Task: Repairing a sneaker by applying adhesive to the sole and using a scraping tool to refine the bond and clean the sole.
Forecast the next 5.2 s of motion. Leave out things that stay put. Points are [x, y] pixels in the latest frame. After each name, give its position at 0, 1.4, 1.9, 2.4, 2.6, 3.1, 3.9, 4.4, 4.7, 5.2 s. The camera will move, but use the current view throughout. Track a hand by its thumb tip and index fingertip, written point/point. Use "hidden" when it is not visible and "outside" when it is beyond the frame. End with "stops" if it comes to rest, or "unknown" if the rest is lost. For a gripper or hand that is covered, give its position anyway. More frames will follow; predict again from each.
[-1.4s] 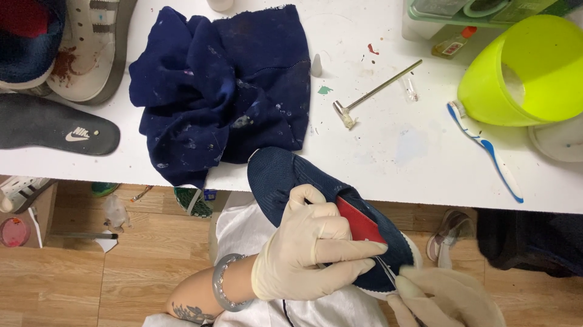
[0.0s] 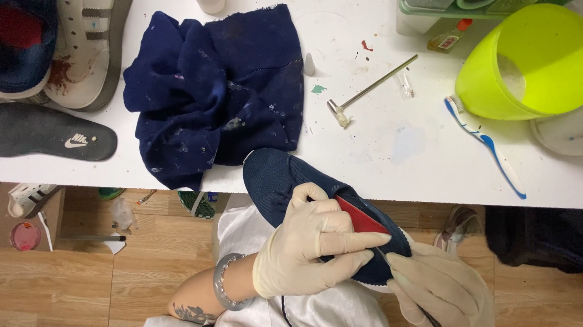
navy knit sneaker with red insole: [322, 211] [323, 209] [324, 208] [333, 201] [338, 198] [334, 200] [331, 200] stops
slim metal scraping tool: [414, 300] [416, 293] [412, 298] [437, 288] [441, 312] [426, 295] [434, 292] [432, 303] [422, 294] [422, 293]
left hand: [366, 244]/[388, 237] [368, 243]/[391, 234] [370, 244]/[393, 223] [394, 247]/[399, 203] [394, 241]/[405, 222] [387, 249]/[406, 230] [387, 254]/[409, 241] [384, 254]/[408, 243] [389, 254]/[407, 242] [383, 254]/[406, 243]
right hand: [397, 284]/[396, 268] [398, 272]/[409, 265] [403, 278]/[413, 264] [421, 282]/[425, 267] [409, 286]/[420, 284] [403, 279]/[411, 271] [411, 284]/[416, 271] [408, 287]/[412, 281] [404, 285]/[412, 276] [407, 282]/[410, 274]

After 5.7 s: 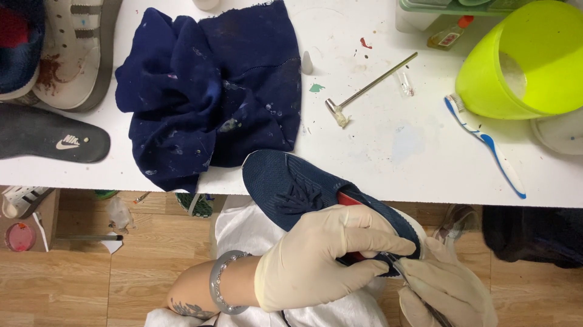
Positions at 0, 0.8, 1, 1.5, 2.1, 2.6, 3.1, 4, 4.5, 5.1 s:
navy knit sneaker with red insole: [328, 203] [327, 204] [327, 203] [327, 203] [325, 202] [326, 200] [331, 195] [312, 179] [306, 175] [302, 175]
slim metal scraping tool: [422, 299] [420, 300] [419, 299] [420, 301] [416, 302] [419, 299] [420, 287] [416, 237] [414, 253] [413, 256]
left hand: [388, 260]/[410, 248] [388, 260]/[410, 249] [382, 259]/[408, 248] [382, 261]/[410, 248] [382, 257]/[410, 245] [380, 256]/[414, 242] [390, 242]/[420, 226] [378, 215]/[399, 196] [368, 212]/[394, 194] [368, 210]/[395, 196]
right hand: [406, 291]/[412, 274] [407, 286]/[404, 268] [410, 288]/[408, 267] [406, 292]/[417, 259] [402, 279]/[401, 270] [408, 281]/[409, 269] [399, 260]/[407, 253] [397, 228]/[397, 219] [390, 232]/[393, 227] [397, 237]/[398, 231]

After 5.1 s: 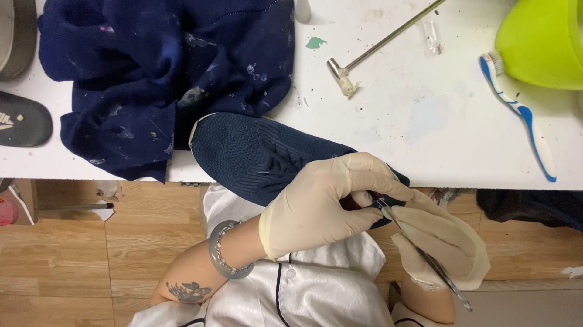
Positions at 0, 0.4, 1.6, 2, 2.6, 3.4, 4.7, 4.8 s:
slim metal scraping tool: [424, 254] [426, 257] [423, 248] [422, 244] [424, 241] stops
right hand: [406, 231]/[408, 224] [406, 230]/[409, 226] [410, 231]/[404, 222] [402, 228]/[402, 216] [403, 224]/[402, 214] [403, 222]/[398, 213] stops

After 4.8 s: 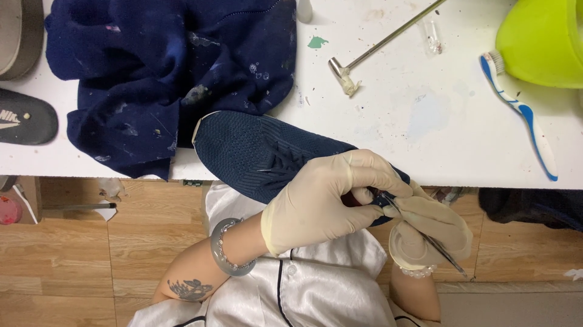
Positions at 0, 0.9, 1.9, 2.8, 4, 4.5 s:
navy knit sneaker with red insole: [298, 164] [297, 165] [299, 166] [296, 172] [315, 171] [322, 172]
slim metal scraping tool: [425, 236] [425, 234] [425, 240] [466, 261] [423, 263] [432, 279]
left hand: [378, 211]/[409, 197] [376, 211]/[408, 197] [370, 210]/[412, 196] [367, 237]/[378, 227] [260, 195]/[240, 140] [331, 246]/[333, 200]
right hand: [405, 218]/[403, 209] [412, 222]/[409, 212] [403, 224]/[403, 215] [428, 227]/[439, 227] [395, 257]/[397, 245] [402, 270]/[389, 253]

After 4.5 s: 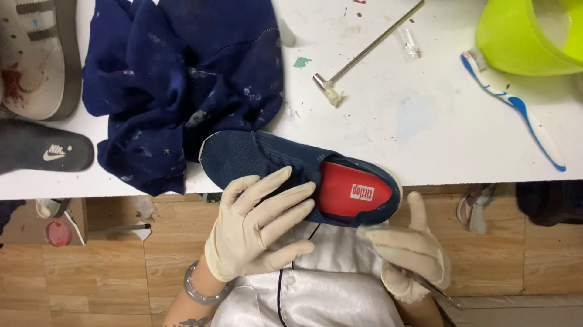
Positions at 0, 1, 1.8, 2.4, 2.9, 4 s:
slim metal scraping tool: [419, 277] [440, 291] [422, 277] [423, 271] [422, 263] [439, 271]
left hand: [312, 246]/[312, 203] [357, 266]/[354, 207] [372, 226]/[381, 214] [374, 225]/[380, 213] [373, 226]/[379, 214] [332, 204]/[335, 173]
right hand: [388, 269]/[377, 253] [407, 281]/[400, 267] [394, 270]/[394, 258] [390, 264]/[396, 254] [398, 258]/[411, 252] [423, 283]/[424, 267]

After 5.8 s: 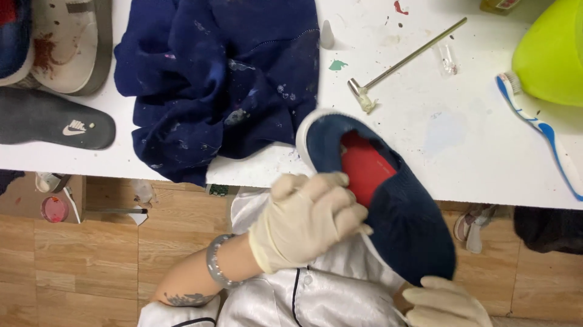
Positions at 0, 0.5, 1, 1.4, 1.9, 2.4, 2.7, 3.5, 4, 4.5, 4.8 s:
navy knit sneaker with red insole: [380, 195] [402, 188] [393, 187] [394, 187] [399, 187] [399, 188] [399, 188] [398, 187] stops
slim metal scraping tool: hidden [451, 287] [417, 273] [414, 276] [412, 271] [414, 272] [408, 264] [409, 268] [406, 263] [398, 257] [393, 256]
left hand: [330, 199]/[349, 185] [386, 219]/[404, 213] [366, 221]/[391, 204] [360, 219]/[393, 199] stops
right hand: outside/[401, 316] [439, 280]/[445, 267] [400, 259]/[404, 251] [394, 257]/[397, 247] [395, 253]/[388, 243] [396, 257]/[393, 245] [394, 253]/[389, 242] [394, 260]/[393, 252] [393, 257]/[392, 247] [388, 248]/[381, 239] [382, 244]/[379, 241]

